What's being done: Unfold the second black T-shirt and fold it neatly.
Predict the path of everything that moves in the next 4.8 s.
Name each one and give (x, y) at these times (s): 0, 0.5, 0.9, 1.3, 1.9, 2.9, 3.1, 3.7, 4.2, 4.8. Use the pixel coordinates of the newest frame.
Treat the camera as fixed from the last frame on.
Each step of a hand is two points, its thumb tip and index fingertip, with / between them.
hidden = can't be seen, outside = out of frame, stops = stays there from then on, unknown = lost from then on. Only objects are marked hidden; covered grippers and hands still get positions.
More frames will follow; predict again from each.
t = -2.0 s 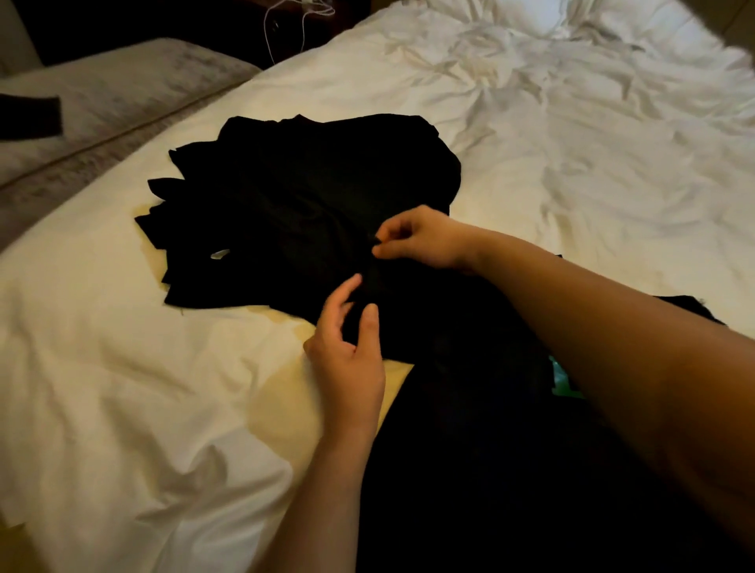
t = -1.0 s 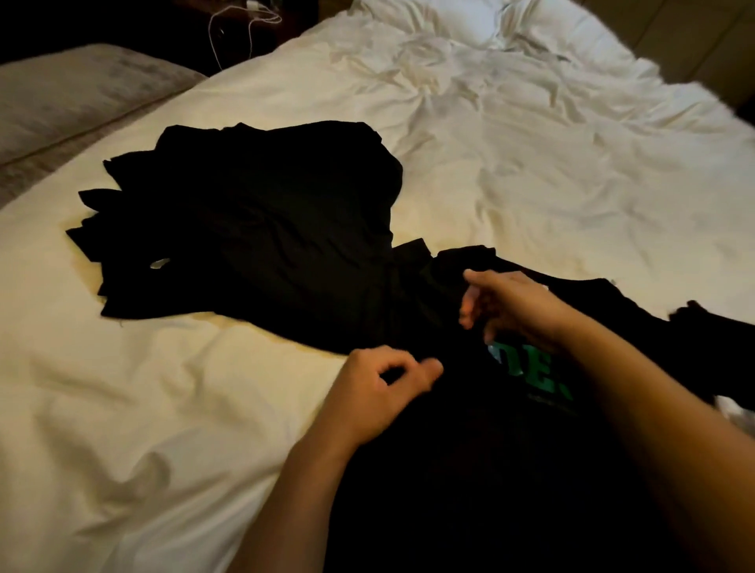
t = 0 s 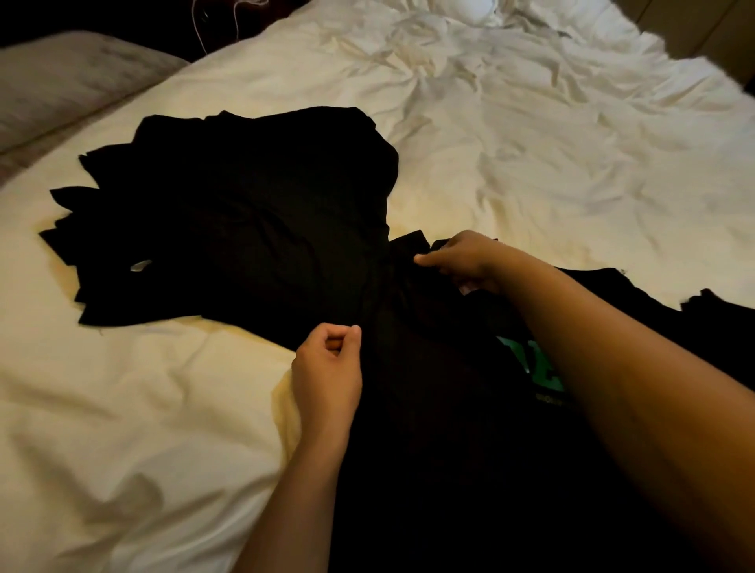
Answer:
black T-shirt with green print: (501, 437) (498, 436) (501, 438) (503, 435) (504, 439) (511, 448) (509, 446) (511, 504) (511, 504) (529, 533)
left hand: (351, 325)/(354, 337) (348, 326)/(353, 337) (347, 326)/(352, 340) (345, 327)/(351, 340) (340, 326)/(344, 337) (340, 326)/(340, 333) (369, 336)/(336, 324) outside/(460, 570) outside outside
right hand: (413, 253)/(434, 269) (409, 252)/(442, 268) (422, 217)/(440, 245) (446, 230)/(453, 248) (426, 230)/(434, 252) (469, 310)/(476, 297) (488, 347)/(502, 319) outside outside outside

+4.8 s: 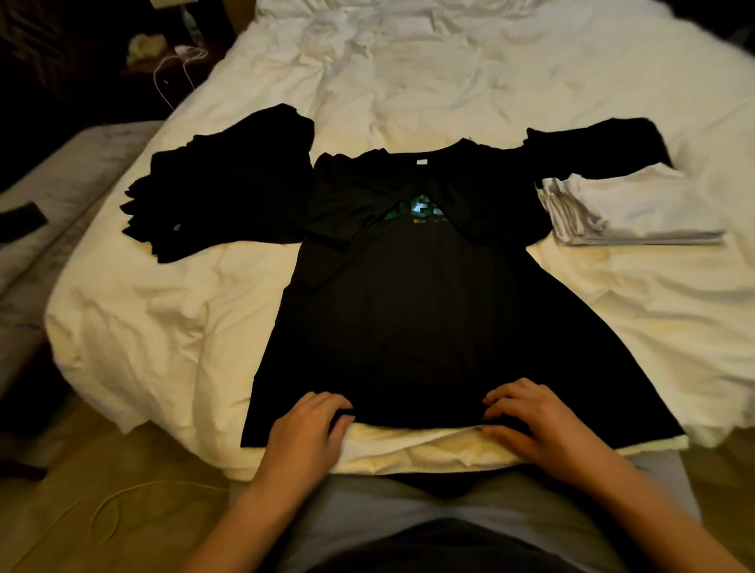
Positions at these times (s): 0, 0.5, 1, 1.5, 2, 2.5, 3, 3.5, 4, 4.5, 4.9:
black T-shirt with green print: (427, 295) (427, 288) (428, 279) (424, 262) (422, 244) (425, 228) (419, 222) (417, 205) (417, 205) (419, 221) (419, 250)
left hand: (349, 418)/(351, 414) (351, 401)/(346, 382) (316, 367)/(326, 348) (326, 291)/(322, 292) (346, 219)/(337, 223) (356, 164)/(347, 170) (358, 149)/(348, 153) (370, 198)/(367, 192) (363, 259)/(360, 247) (345, 289)/(350, 269) (337, 316)/(343, 309)
right hand: (483, 427)/(478, 421) (508, 398)/(505, 397) (530, 366)/(531, 362) (515, 306)/(507, 292) (491, 208)/(490, 205) (475, 158)/(482, 162) (476, 145)/(480, 142) (449, 197)/(456, 186) (454, 267)/(454, 240) (462, 279)/(458, 265) (463, 312)/(459, 305)

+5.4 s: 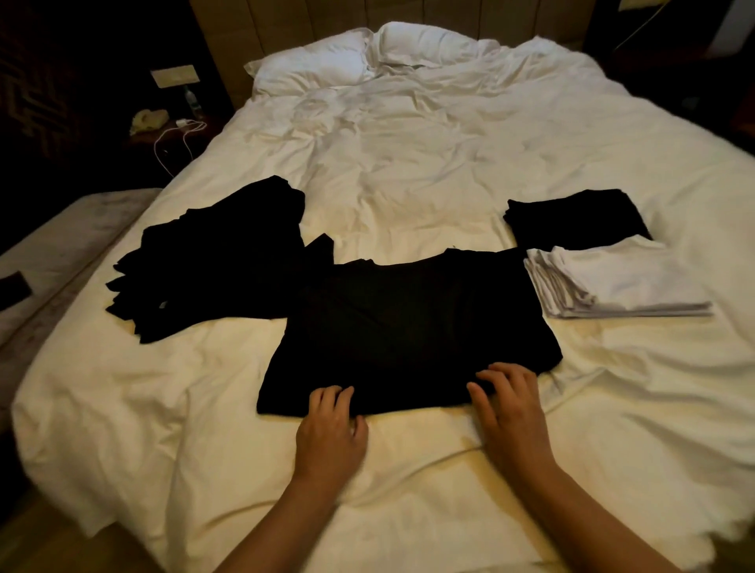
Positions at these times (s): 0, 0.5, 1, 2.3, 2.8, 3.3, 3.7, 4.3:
black T-shirt with green print: (410, 333) (417, 330) (414, 307) (452, 338) (455, 336) (449, 337) (445, 337) (443, 343)
left hand: (359, 423)/(351, 398) (472, 359)/(469, 354) (502, 285)/(495, 281) (507, 238)/(501, 245) (506, 239)/(500, 246) (512, 253)/(498, 259) (512, 251)/(505, 256) (519, 244)/(515, 250)
right hand: (476, 386)/(480, 381) (547, 365)/(560, 345) (541, 353)/(551, 334) (552, 352)/(552, 362) (576, 350)/(578, 358) (577, 356)/(582, 369) (598, 353)/(594, 350) (601, 361)/(613, 372)

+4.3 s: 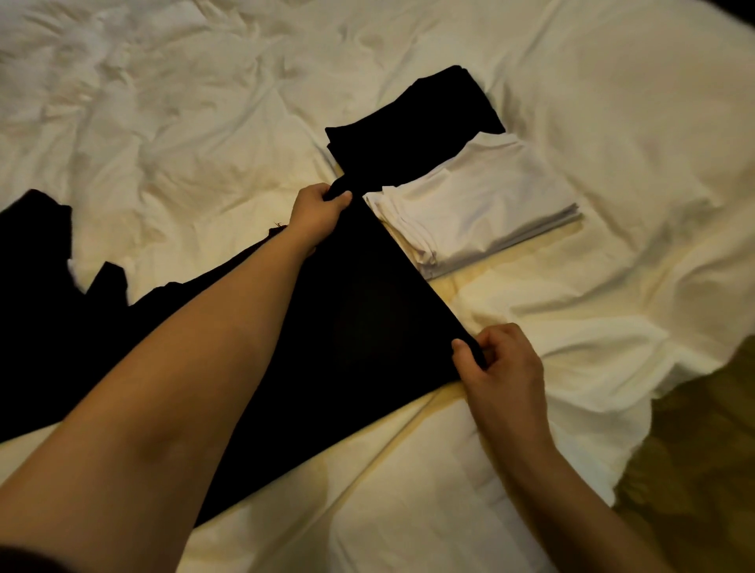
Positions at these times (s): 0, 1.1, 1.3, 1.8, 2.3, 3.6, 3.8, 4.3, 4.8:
black T-shirt with green print: (307, 348) (283, 355) (283, 355) (283, 355) (251, 388) (222, 377) (222, 377) (222, 377) (237, 370)
left hand: (348, 193)/(348, 201) (251, 467)/(256, 418) (200, 506)/(211, 459) (71, 537)/(53, 528) (60, 541)/outside (59, 549)/(62, 531) (66, 555)/(74, 547) (209, 526)/(182, 489) (150, 521)/(150, 499)
right hand: (459, 340)/(473, 355) (304, 428)/(310, 413) (242, 420)/(241, 389) (100, 391)/(107, 352) (69, 351)/(88, 332) (99, 399)/(97, 361) (185, 409)/(185, 380) (281, 474)/(310, 419) (356, 421)/(343, 403)

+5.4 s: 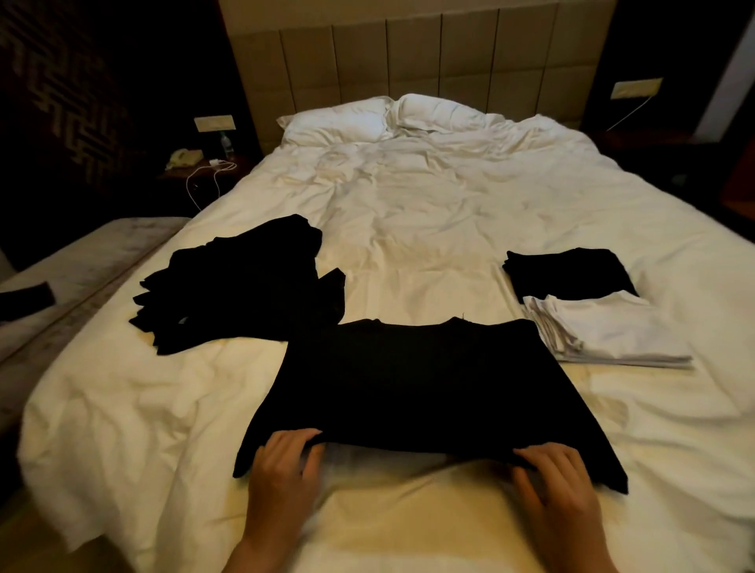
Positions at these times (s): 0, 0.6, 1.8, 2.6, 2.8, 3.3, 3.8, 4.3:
black T-shirt with green print: (425, 388) (420, 391) (417, 377) (423, 381) (423, 381) (407, 380) (408, 376) (397, 387)
left hand: (316, 443)/(319, 435) (342, 378)/(318, 394) (401, 346)/(397, 340) (363, 366)/(334, 342) (369, 367)/(346, 344) (479, 386)/(467, 356) (522, 346)/(521, 353) (411, 342)/(412, 341)
right hand: (520, 453)/(520, 452) (506, 398)/(514, 402) (416, 361)/(425, 343) (470, 373)/(484, 348) (499, 370)/(511, 357) (533, 376)/(554, 386) (507, 384)/(509, 357) (476, 379)/(474, 374)

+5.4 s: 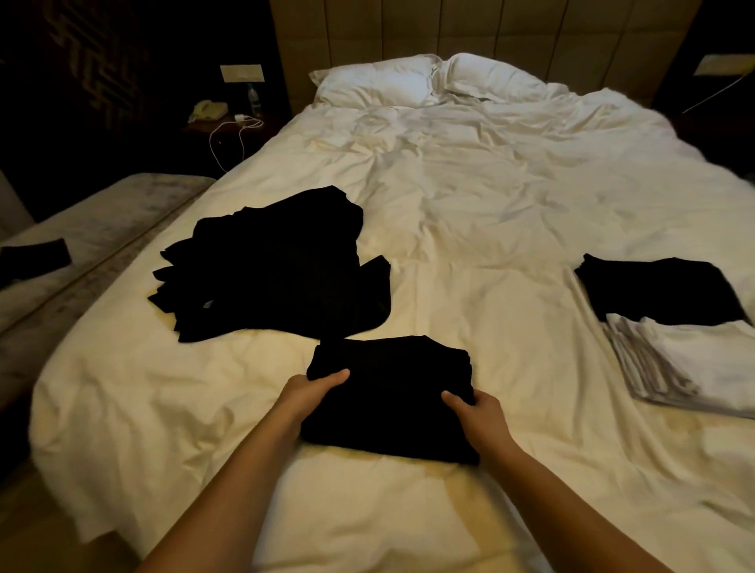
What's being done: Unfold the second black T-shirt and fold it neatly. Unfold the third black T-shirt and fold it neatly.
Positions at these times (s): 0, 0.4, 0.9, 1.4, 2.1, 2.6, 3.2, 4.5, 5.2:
black T-shirt with green print: (392, 397) (426, 384) (569, 338) (641, 300) (649, 302) (622, 295) (622, 295) (622, 295) hidden
left hand: (353, 373)/(337, 388) (387, 359)/(380, 356) (540, 302)/(533, 316) (622, 261)/(610, 271) (659, 256)/(644, 244) (644, 292)/(617, 265) (589, 301)/(568, 275) (325, 353)/(318, 328) (314, 329)/(315, 328)
right hand: (446, 392)/(446, 397) (491, 375)/(487, 364) (668, 332)/(663, 323) (753, 286)/(749, 281) (724, 282)/(750, 267) (671, 295)/(680, 278) (625, 295)/(634, 280) (362, 344)/(370, 323) (379, 321)/(374, 322)

